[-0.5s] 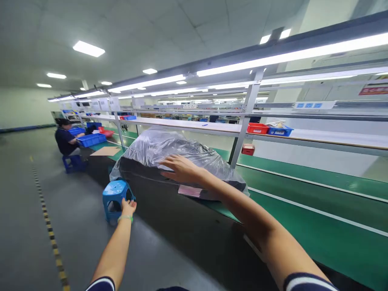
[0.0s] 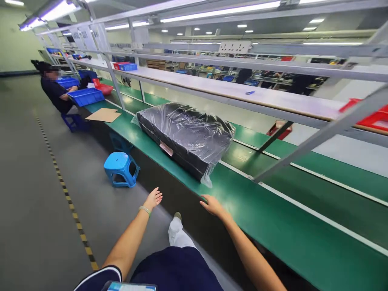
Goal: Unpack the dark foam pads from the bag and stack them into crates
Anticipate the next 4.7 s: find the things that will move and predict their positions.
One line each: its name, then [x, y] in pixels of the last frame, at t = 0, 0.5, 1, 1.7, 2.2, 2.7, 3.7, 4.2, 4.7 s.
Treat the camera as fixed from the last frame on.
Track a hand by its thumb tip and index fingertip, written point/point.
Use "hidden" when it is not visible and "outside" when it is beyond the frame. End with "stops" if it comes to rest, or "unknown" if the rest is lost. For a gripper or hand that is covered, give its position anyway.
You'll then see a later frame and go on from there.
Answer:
clear plastic bag of dark foam pads: [185, 137] [193, 131] [189, 130] [179, 127] [179, 130] [176, 125] [184, 117] [184, 121] [186, 127]
left hand: [157, 185]/[159, 189] [163, 159]/[163, 160] [169, 159]/[172, 155] [163, 144]/[161, 146] [165, 145]/[166, 147] [167, 141]/[168, 141] [165, 132]/[167, 132] [169, 141]/[169, 143] [147, 127]/[146, 128]
right hand: [202, 199]/[200, 195] [194, 158]/[195, 150] [195, 158]/[197, 151] [194, 156]/[199, 151] [193, 155]/[199, 154] [207, 137]/[212, 142] [230, 120]/[236, 125] [226, 133]/[231, 139] [209, 145]/[211, 148]

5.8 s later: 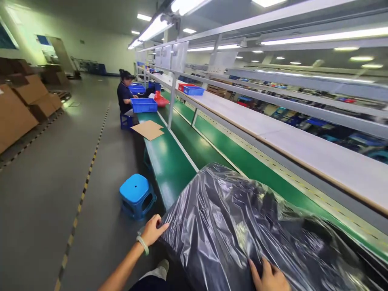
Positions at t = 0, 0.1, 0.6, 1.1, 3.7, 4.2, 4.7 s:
clear plastic bag of dark foam pads: [255, 234] [284, 277] outside [302, 280] outside outside outside

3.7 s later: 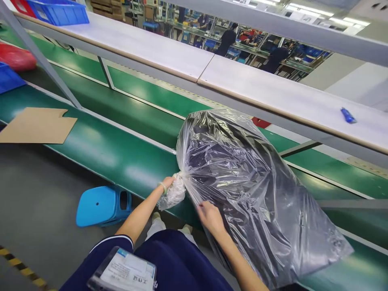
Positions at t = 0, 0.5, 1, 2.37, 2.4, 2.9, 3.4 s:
clear plastic bag of dark foam pads: [255, 194] [256, 199] [258, 203] [254, 203] [254, 203] [258, 211] [259, 213]
left hand: [177, 177]/[177, 180] [176, 186]/[175, 188] [174, 190]/[175, 192] [170, 199]/[173, 201] [170, 200]/[173, 202] [169, 205]/[173, 206] [170, 206]/[167, 200]
right hand: [199, 206]/[198, 205] [178, 193]/[175, 194] [171, 201]/[172, 195] [203, 200]/[200, 186] [202, 202]/[201, 188] [176, 214]/[178, 211] [175, 202]/[177, 202]

